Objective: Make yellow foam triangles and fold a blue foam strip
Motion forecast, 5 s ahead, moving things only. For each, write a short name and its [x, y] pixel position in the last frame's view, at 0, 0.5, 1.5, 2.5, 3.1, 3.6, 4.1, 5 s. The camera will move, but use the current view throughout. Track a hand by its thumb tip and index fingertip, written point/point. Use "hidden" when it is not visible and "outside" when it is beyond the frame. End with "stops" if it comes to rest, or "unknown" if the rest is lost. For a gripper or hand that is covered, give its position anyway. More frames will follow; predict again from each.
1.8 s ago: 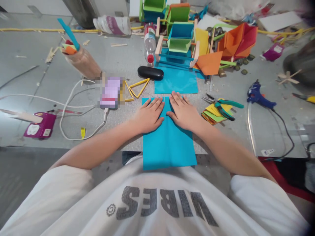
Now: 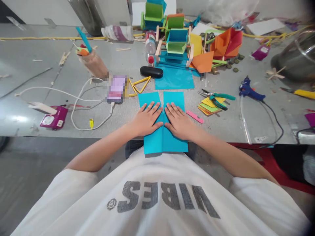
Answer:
blue foam sheet / long strip: [163, 126] [164, 128] [165, 129] [181, 132] [178, 127] [165, 134] [166, 132] [168, 130]
left hand: [162, 124]/[162, 109] [161, 126]/[162, 108] [151, 165]/[159, 137] [142, 118]/[141, 113] [163, 107]/[158, 111] [160, 111]/[165, 103] [159, 109]/[165, 99] [163, 113]/[164, 97]
right hand: [163, 124]/[163, 109] [164, 125]/[163, 108] [179, 149]/[171, 142] [173, 107]/[172, 95] [165, 114]/[161, 107] [169, 109]/[165, 100] [168, 105]/[163, 99] [170, 106]/[166, 98]

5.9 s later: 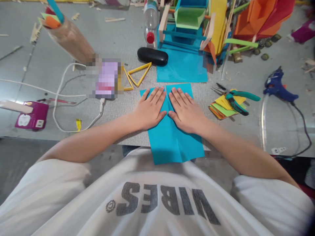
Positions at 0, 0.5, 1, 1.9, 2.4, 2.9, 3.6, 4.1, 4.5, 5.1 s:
blue foam sheet / long strip: [168, 130] [166, 127] [158, 134] [149, 131] [151, 130] [150, 116] [152, 117] [152, 120] [152, 118] [158, 124]
blue foam strip: hidden hidden [184, 132] [184, 129] [180, 119] [177, 109] [175, 96] [176, 90] [177, 86] [181, 87]
left hand: [166, 111]/[165, 93] [165, 109]/[168, 97] [167, 114]/[168, 96] [162, 118]/[166, 103] [162, 115]/[163, 103] [160, 113]/[162, 103] [160, 113]/[163, 103] [161, 116]/[162, 104] [161, 117]/[162, 103] [160, 108]/[161, 104]
right hand: [168, 112]/[168, 93] [173, 110]/[169, 94] [172, 111]/[171, 94] [173, 109]/[172, 94] [172, 107]/[178, 91] [176, 102]/[182, 90] [173, 102]/[181, 90] [173, 102]/[182, 88] [173, 100]/[180, 89] [165, 124]/[163, 126]

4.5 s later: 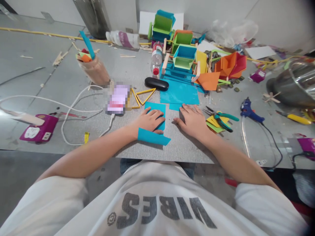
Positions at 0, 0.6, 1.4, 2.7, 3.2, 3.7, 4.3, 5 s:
blue foam sheet / long strip: [154, 133] [162, 138] [171, 123] [164, 146] [165, 148] [165, 144] [166, 144] [164, 145]
left hand: [163, 132]/[164, 120] [164, 124]/[164, 121] [154, 121]/[152, 113] [140, 156]/[146, 153] [145, 158]/[145, 159] [148, 150]/[144, 152] [147, 150]/[141, 151] [132, 150]/[140, 152]
right hand: [174, 118]/[178, 109] [170, 138]/[168, 140] [198, 120]/[196, 114] [178, 164]/[177, 161] [184, 165]/[183, 166] [184, 154]/[186, 157] [185, 155]/[188, 158] [185, 154]/[189, 158]

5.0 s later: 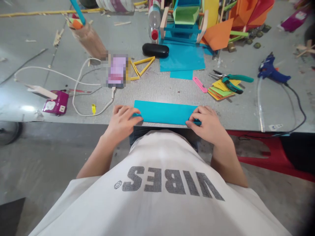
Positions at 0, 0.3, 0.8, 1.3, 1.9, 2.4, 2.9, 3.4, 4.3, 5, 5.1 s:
blue foam sheet / long strip: [165, 113] [167, 112] [167, 108] [169, 107] [169, 108] [168, 108] [167, 108] [167, 114] stops
left hand: [135, 118]/[143, 121] [147, 129]/[152, 123] [156, 132]/[155, 119] [160, 133]/[160, 118] [160, 133]/[160, 118] [159, 133]/[161, 118] [157, 131]/[160, 118] [152, 130]/[155, 124] [146, 119]/[141, 121] [141, 119]/[137, 121] [141, 119]/[137, 121]
right hand: [187, 121]/[192, 124] [189, 122]/[191, 124] [179, 116]/[179, 119] [172, 124]/[167, 121] [162, 132]/[162, 117] [172, 130]/[172, 117] [192, 129]/[196, 115] [185, 129]/[184, 126] [190, 120]/[194, 125] [152, 133]/[144, 124] [149, 134]/[143, 121]

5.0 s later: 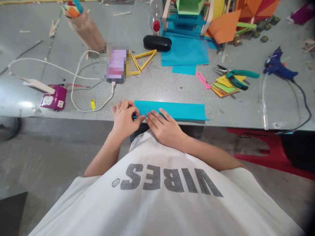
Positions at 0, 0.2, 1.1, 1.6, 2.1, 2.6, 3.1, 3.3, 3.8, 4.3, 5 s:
left hand: [142, 116]/[138, 117] [142, 116]/[138, 118] [142, 116]/[137, 118] [160, 120]/[159, 124] [156, 120]/[159, 123] [157, 117]/[154, 119] [157, 116]/[152, 118] stops
right hand: [153, 130]/[144, 121] [149, 131]/[144, 118] [181, 124]/[179, 118] [183, 122]/[181, 122] [184, 121]/[182, 123] [186, 118]/[185, 121] [190, 115]/[191, 120] [190, 115]/[193, 120] [200, 115]/[205, 121] [182, 123]/[172, 115] [184, 130]/[187, 116]

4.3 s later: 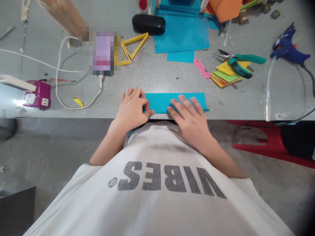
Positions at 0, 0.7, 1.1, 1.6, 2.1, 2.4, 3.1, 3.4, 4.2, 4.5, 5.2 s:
blue foam sheet / long strip: [166, 103] [169, 103] [166, 103] [166, 104] [167, 105] [168, 105] [172, 106] stops
left hand: [151, 111]/[146, 113] [152, 111]/[146, 113] [138, 110]/[132, 113] [129, 110]/[126, 110] [154, 119]/[155, 117] [165, 117]/[166, 115] [168, 119]/[175, 113] [170, 123]/[175, 113] [169, 128]/[178, 114] [167, 127]/[177, 114] [163, 120]/[172, 115]
right hand: [178, 118]/[168, 109] [181, 125]/[184, 110] [187, 123]/[192, 110] [189, 120]/[191, 112] [182, 115]/[181, 114] [181, 115]/[183, 114] [181, 115]/[184, 114] [182, 115]/[184, 115] [176, 123]/[175, 113] [184, 125]/[189, 112] [183, 120]/[180, 116]

